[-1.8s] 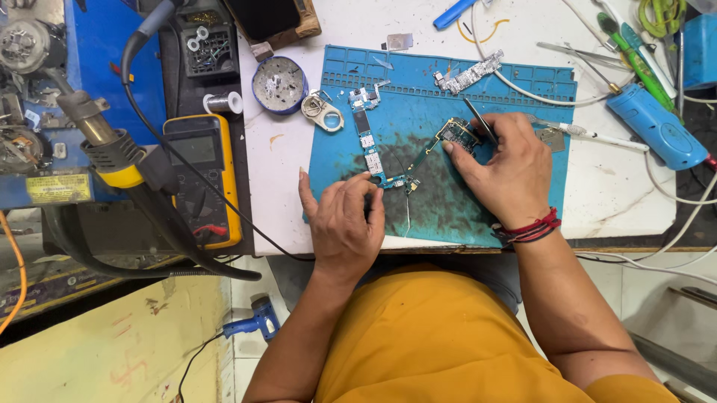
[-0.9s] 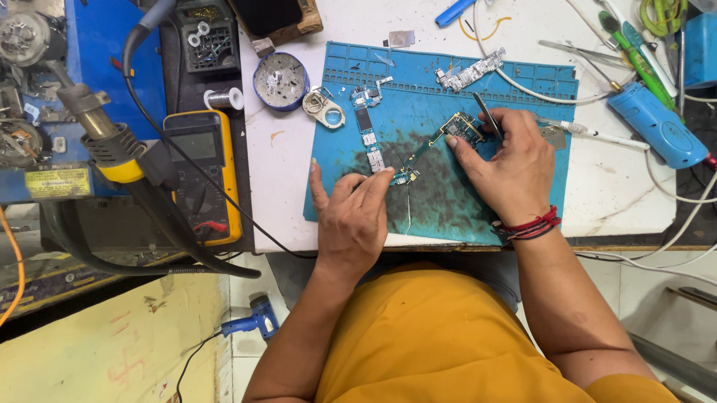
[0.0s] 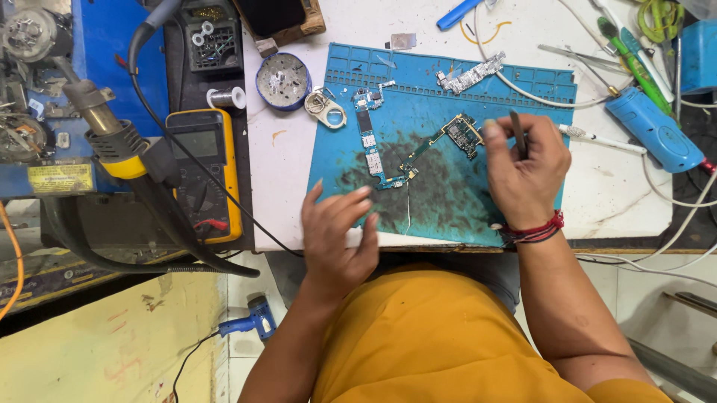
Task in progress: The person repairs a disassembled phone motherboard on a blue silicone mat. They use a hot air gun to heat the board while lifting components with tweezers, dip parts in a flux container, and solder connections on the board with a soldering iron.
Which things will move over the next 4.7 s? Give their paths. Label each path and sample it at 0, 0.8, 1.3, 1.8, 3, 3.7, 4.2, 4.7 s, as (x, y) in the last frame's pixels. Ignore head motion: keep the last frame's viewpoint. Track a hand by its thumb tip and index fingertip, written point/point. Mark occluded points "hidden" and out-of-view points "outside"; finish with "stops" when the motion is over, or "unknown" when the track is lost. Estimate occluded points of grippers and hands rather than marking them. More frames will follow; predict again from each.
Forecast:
hot air gun with yellow collar: (123, 166) (74, 137) (419, 202) (407, 187) (364, 149) (313, 238) (289, 253) (300, 251)
metal tweezers: (519, 134) (529, 168) (399, 234) (414, 217) (463, 206) (478, 154) (354, 69) (339, 72)
left hand: (372, 219)/(365, 207) (158, 223)/(133, 215) (367, 281)/(353, 245) (383, 260)/(359, 226) (406, 125)/(380, 137) (258, 261)/(268, 252) (240, 283)/(253, 271) (265, 274)/(275, 264)
right hand: (491, 125)/(503, 129) (502, 153)/(531, 145) (391, 245)/(381, 235) (379, 225)/(386, 206) (438, 208)/(437, 183) (447, 155)/(452, 138) (327, 80)/(329, 69) (317, 84)/(320, 76)

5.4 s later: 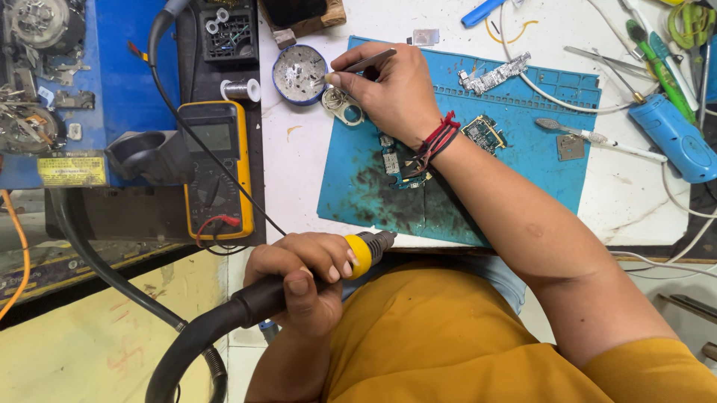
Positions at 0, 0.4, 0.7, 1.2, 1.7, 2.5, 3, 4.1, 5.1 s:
hot air gun with yellow collar: (339, 263) (340, 263) (343, 262) (343, 264) (341, 235) (369, 113) (376, 118) (377, 121) (385, 126)
metal tweezers: (356, 67) (356, 66) (355, 65) (361, 62) (455, 89) (485, 180) (485, 180) (490, 182) (484, 193)
left hand: (298, 283)/(302, 270) (298, 283)/(305, 270) (299, 281)/(306, 268) (299, 284)/(303, 271) (288, 242)/(293, 232) (359, 21)/(355, 49) (373, 36)/(371, 66) (383, 41)/(380, 71) (396, 50)/(389, 80)
right hand: (334, 77)/(336, 68) (333, 77)/(335, 71) (333, 75)/(335, 68) (335, 73)/(337, 66) (424, 102)/(426, 94) (454, 185)/(460, 177) (452, 185)/(459, 178) (459, 186)/(465, 178) (460, 199)/(465, 189)

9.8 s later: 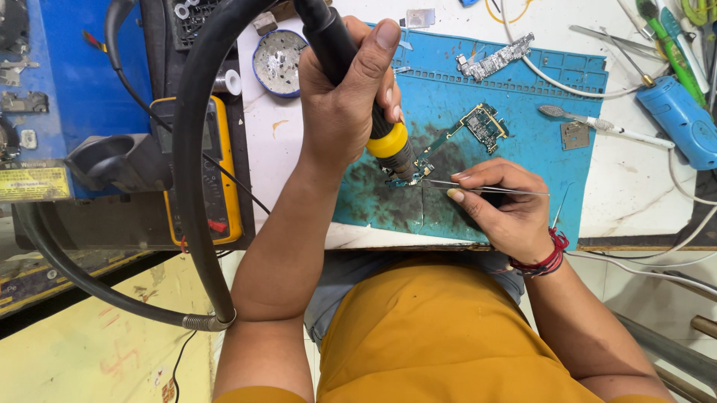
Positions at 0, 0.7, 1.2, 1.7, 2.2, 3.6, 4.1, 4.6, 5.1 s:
hot air gun with yellow collar: (379, 124) (377, 124) (377, 124) (376, 124) (369, 120) (366, 124) (354, 160) (207, 319) (143, 361)
metal tweezers: (485, 188) (484, 189) (484, 188) (485, 189) (488, 191) (450, 235) (523, 205) (543, 184) (555, 194)
tiny silver connector component: hidden hidden hidden hidden hidden (412, 181) (458, 169) (467, 173) (467, 173)
left hand: (388, 36)/(381, 69) (387, 36)/(380, 69) (386, 35)/(380, 68) (384, 35)/(378, 66) (363, 28)/(359, 66) (359, 32)/(360, 61) (303, 71)/(317, 81) outside/(133, 354) outside/(94, 385)
right hand: (458, 196)/(464, 186) (456, 195)/(462, 186) (456, 194)/(462, 187) (457, 194)/(463, 186) (458, 193)/(464, 187) (445, 225)/(437, 227) (504, 199)/(514, 195) (519, 182)/(529, 173) (532, 184)/(547, 180)

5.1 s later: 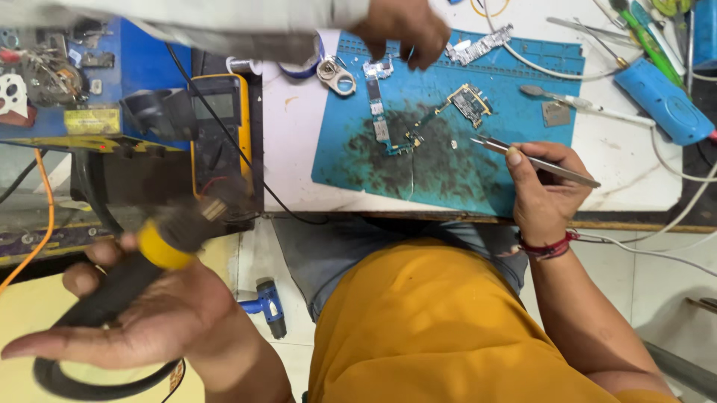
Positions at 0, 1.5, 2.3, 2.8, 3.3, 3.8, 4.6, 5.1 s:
hot air gun with yellow collar: (157, 253) (151, 108) stops
metal tweezers: (536, 162) (520, 164) (505, 175) (522, 173) (523, 170) (470, 180) (464, 184) (530, 142)
green phone motherboard with gold edges: (465, 105) (465, 105) (465, 104) (443, 142) (443, 136) stops
tiny silver connector component: (454, 144) (454, 144) (455, 142) (466, 142) (465, 141) (426, 148) (424, 147) (480, 108)
left hand: (32, 353)/(116, 287) (219, 185)/(245, 176) (435, 118)/(425, 107) (410, 112)/(428, 104) (427, 160)/(420, 130) (387, 163)/(389, 139) (390, 164)/(392, 140) (452, 166)/(437, 124)
right hand: (514, 154)/(528, 150) (496, 159)/(506, 150) (484, 167)/(493, 158) (498, 162)/(508, 157) (498, 161)/(508, 157) (448, 172)/(457, 161) (447, 176)/(455, 166) (506, 132)/(520, 126)

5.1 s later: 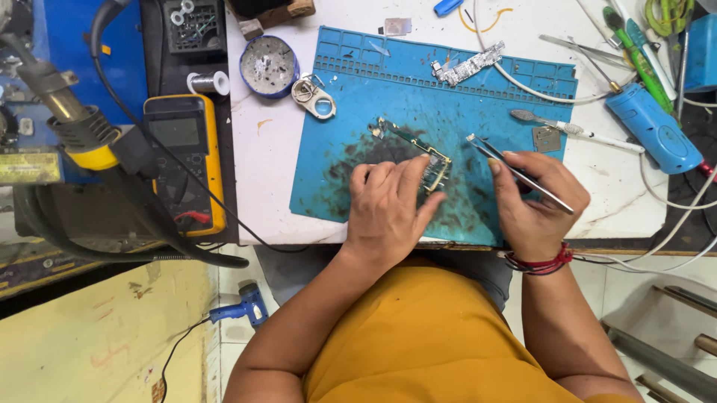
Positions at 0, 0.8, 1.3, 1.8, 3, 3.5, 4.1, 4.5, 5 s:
metal tweezers: (521, 176) (511, 177) (472, 226) (532, 169) (493, 185) stops
green phone motherboard with gold edges: (432, 167) (413, 164) (410, 162) (407, 158) stops
left hand: (440, 198)/(424, 156) (399, 195)/(395, 153) (399, 189)/(395, 154) (394, 186)/(393, 151) (394, 186)/(392, 153) (389, 197)/(396, 192) (306, 81)/(236, 62) (293, 62)/(236, 60) (284, 69)/(226, 57)
right hand: (496, 162)/(510, 157) (487, 167)/(500, 160) (455, 214)/(463, 205) (513, 160)/(525, 156) (472, 171)/(480, 165) (471, 174)/(487, 168) stops

